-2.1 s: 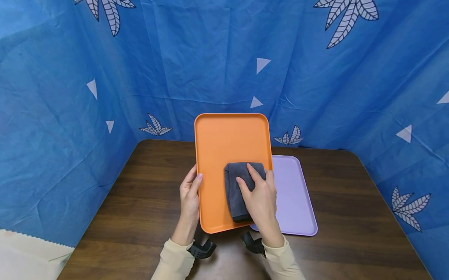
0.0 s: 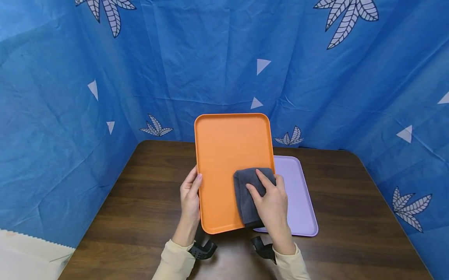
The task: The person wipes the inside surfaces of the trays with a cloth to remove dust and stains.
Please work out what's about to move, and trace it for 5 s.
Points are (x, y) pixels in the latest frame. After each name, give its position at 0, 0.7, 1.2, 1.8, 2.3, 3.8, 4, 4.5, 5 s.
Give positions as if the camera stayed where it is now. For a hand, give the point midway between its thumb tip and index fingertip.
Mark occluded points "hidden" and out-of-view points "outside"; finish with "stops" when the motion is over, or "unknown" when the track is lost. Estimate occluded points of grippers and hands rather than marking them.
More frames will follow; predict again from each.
folded dark grey cloth: (255, 197) (260, 198) (244, 200) (225, 206) (226, 206) (259, 205) (258, 205) (242, 211) (225, 217)
right hand: (252, 179) (259, 180) (241, 183) (216, 190) (219, 190) (258, 187) (257, 188) (238, 193) (217, 199)

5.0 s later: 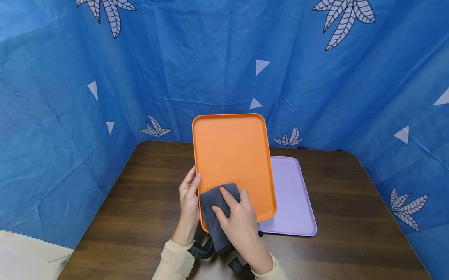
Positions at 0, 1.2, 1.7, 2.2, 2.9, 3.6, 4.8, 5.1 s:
folded dark grey cloth: (224, 216) (237, 217) (257, 213) (260, 213) (245, 220) (223, 228) (236, 228) (246, 225)
right hand: (216, 199) (229, 200) (253, 196) (258, 196) (241, 201) (214, 211) (226, 213) (238, 210)

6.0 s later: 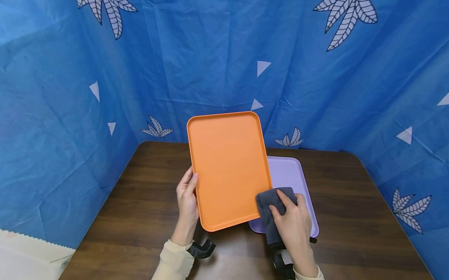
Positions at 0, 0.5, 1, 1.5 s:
orange tray: (230, 170) (226, 174) (209, 182) (210, 188)
folded dark grey cloth: (279, 216) (310, 214) (338, 227) (349, 222)
left hand: (195, 168) (189, 169) (176, 175) (180, 180)
right hand: (276, 201) (310, 198) (341, 210) (352, 205)

